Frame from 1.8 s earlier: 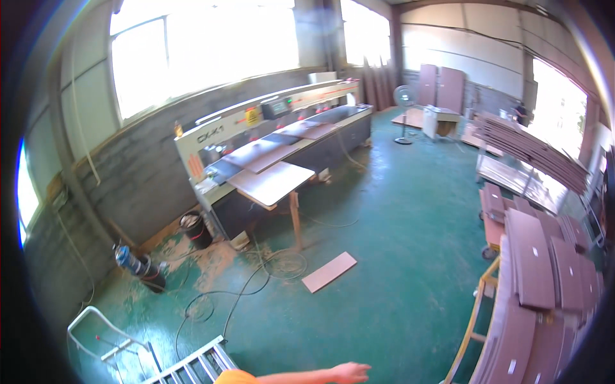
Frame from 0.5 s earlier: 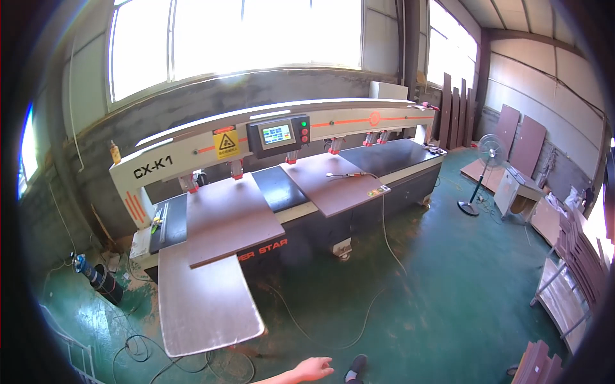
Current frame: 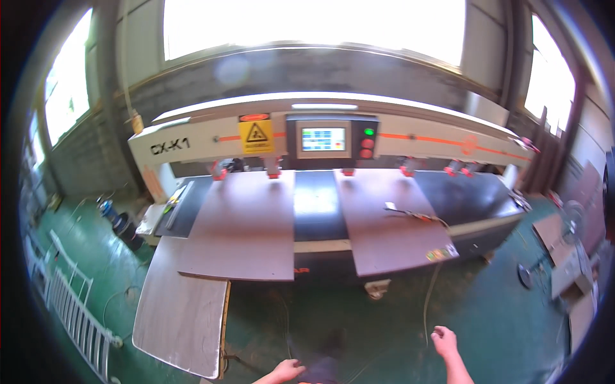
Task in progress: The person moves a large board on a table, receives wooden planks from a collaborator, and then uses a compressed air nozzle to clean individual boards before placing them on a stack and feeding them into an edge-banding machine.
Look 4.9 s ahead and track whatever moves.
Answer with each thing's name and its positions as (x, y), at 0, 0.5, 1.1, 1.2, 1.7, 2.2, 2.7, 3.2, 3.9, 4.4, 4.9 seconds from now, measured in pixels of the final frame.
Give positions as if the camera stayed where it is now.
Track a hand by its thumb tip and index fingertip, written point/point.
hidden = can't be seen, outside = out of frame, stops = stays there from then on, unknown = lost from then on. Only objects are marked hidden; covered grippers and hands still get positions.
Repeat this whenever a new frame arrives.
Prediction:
brown board with round stickers: (394, 219) (394, 219) (386, 210) (385, 211) (379, 221) (375, 211) (385, 203) (393, 193) (388, 196) (378, 201) (345, 192)
compressed air gun with hose: (419, 216) (419, 216) (427, 219) (439, 216) (436, 241) (412, 225) (432, 242) (433, 238) (428, 167) (400, 209) (383, 219)
left hand: (304, 367)/(302, 365) (304, 299)/(296, 298) (353, 280)/(347, 286) (353, 277)/(348, 284) (352, 307)/(347, 310) (352, 307)/(344, 308) (350, 282)/(346, 287) (366, 272)/(350, 264) (394, 277)/(394, 256) (397, 273)/(394, 253) (281, 281)/(277, 287)
right hand: (431, 337)/(435, 330) (428, 243)/(431, 227) (431, 231)/(432, 230) (439, 232)/(440, 230) (442, 248)/(437, 254) (417, 229)/(415, 241) (438, 247)/(433, 258) (438, 243)/(431, 256) (436, 171)/(428, 180) (405, 211)/(404, 224) (366, 234)/(374, 241)

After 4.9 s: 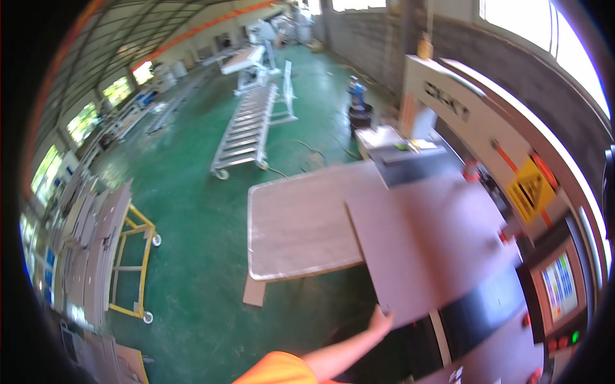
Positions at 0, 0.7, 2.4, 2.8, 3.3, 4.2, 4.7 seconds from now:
brown board with white label: (432, 245) (379, 257) (117, 308) (118, 378) (101, 378) hidden hidden
compressed air gun with hose: outside (465, 376) hidden hidden hidden hidden hidden
left hand: (390, 313)/(383, 309) (265, 294)/(262, 290) (114, 378)/(122, 372) unknown
right hand: outside outside (221, 261)/(225, 263) (133, 263)/(137, 266) (84, 292)/(86, 295) unknown

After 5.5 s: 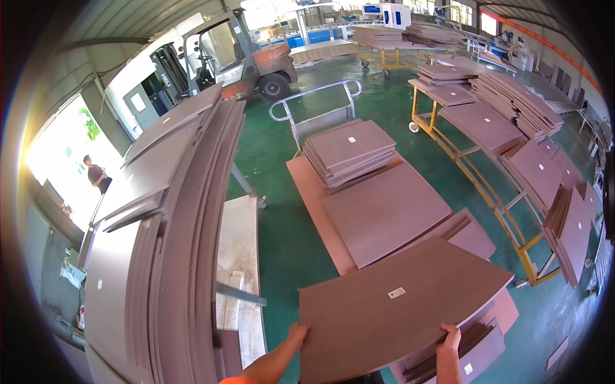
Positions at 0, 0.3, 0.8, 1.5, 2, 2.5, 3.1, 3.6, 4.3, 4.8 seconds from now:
brown board with white label: (394, 307) (391, 269) (386, 224) (388, 211) stops
left hand: (310, 324)/(309, 325) (319, 279)/(318, 281) (346, 257)/(340, 253) (332, 313)/(328, 315) (329, 341)/(323, 335) outside unknown
right hand: (445, 326)/(446, 319) (431, 279)/(432, 276) (399, 248)/(405, 246) (396, 308)/(410, 304) outside outside unknown

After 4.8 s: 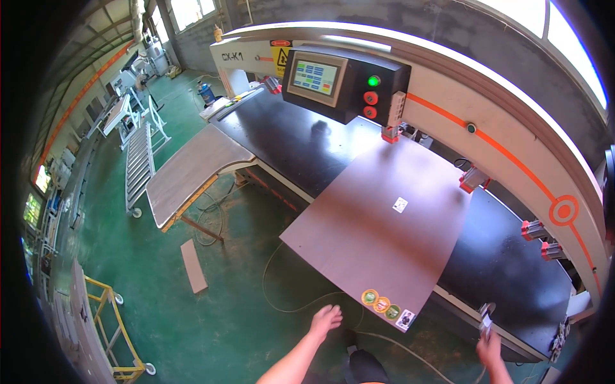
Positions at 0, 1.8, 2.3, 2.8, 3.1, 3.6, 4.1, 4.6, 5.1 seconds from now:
brown board with round stickers: (384, 226) outside hidden hidden hidden hidden hidden hidden hidden
right hand: (483, 336)/(485, 332) (274, 309)/(264, 298) outside unknown

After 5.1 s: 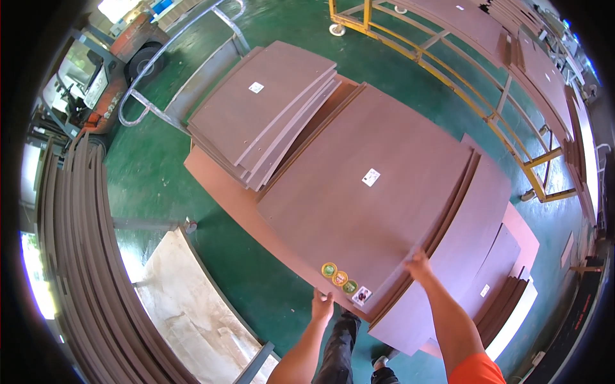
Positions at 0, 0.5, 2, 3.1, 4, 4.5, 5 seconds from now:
brown board with round stickers: (363, 197) (378, 188) stops
left hand: (332, 295)/(318, 290) (310, 356)/(296, 345) (533, 365)/(531, 357) (587, 216)/(583, 210) (583, 125)/(579, 122) (572, 113)/(571, 115) (572, 106)/(573, 109)
right hand: (404, 262)/(414, 253) (384, 377)/(382, 374) outside (574, 286)/(572, 286) (592, 164)/(590, 164) (568, 102)/(567, 102) (545, 45)/(543, 44)

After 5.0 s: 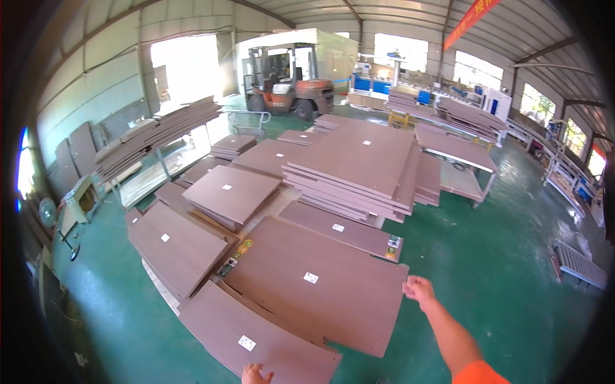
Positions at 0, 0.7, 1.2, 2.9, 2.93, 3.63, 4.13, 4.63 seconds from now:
large brown board with white label: (357, 154) (362, 166) (370, 257) hidden hidden hidden hidden hidden
left hand: (270, 371)/(261, 367) (343, 307)/(333, 312) (282, 328)/(283, 331) unknown
right hand: (409, 283)/(408, 280) (379, 215)/(377, 217) (448, 239)/(439, 241) unknown

